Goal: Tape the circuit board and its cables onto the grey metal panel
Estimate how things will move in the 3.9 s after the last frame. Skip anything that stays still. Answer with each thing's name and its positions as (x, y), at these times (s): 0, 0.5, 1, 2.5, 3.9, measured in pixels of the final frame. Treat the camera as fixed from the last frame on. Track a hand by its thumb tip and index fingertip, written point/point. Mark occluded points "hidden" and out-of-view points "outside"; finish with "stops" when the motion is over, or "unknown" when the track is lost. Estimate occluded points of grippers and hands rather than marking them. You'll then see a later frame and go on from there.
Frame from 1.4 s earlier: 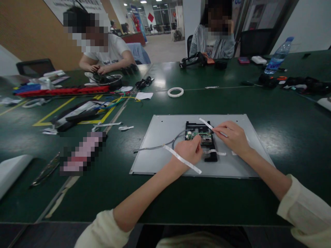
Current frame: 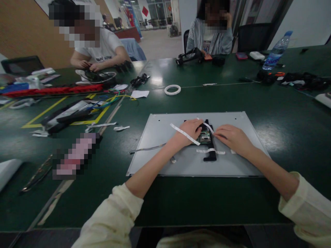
white tape strip: (185, 134) (185, 134) (186, 135) (191, 143) (179, 126)
left hand: (200, 128)/(204, 122) (200, 128)/(204, 122) (199, 128)/(204, 123) (180, 139)/(178, 139) (173, 146)/(173, 133)
right hand: (217, 136)/(214, 136) (220, 140)/(213, 137) (219, 139)/(212, 131) (208, 161)/(201, 159) (188, 134)/(183, 130)

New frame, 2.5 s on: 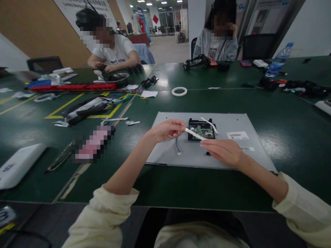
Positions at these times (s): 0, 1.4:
white tape strip: (195, 134) (186, 121)
left hand: (186, 131)/(184, 131) (179, 139)/(179, 128)
right hand: (210, 151)/(204, 148) (193, 128)/(188, 124)

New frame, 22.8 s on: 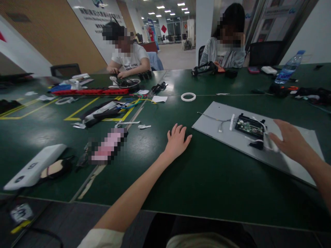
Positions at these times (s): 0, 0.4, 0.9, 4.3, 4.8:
grey metal panel with circuit board: (257, 136) (255, 135) (273, 133) (276, 117) (276, 117)
left hand: (190, 136)/(187, 129) (196, 143)/(197, 136) (197, 143)/(200, 139) (113, 155)/(94, 145) (118, 156)/(93, 141)
right hand: (265, 136)/(267, 124) (240, 152)/(233, 139) (249, 140)/(247, 130) unknown

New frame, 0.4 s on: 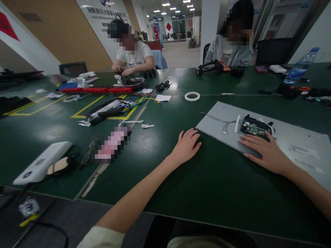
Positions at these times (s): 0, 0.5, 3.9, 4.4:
grey metal panel with circuit board: (264, 138) (283, 137) (287, 120) (287, 120)
left hand: (200, 144)/(201, 137) (201, 145)/(204, 140) (117, 153)/(99, 143) (121, 155)/(98, 139)
right hand: (247, 155)/(239, 141) (256, 142)/(254, 132) unknown

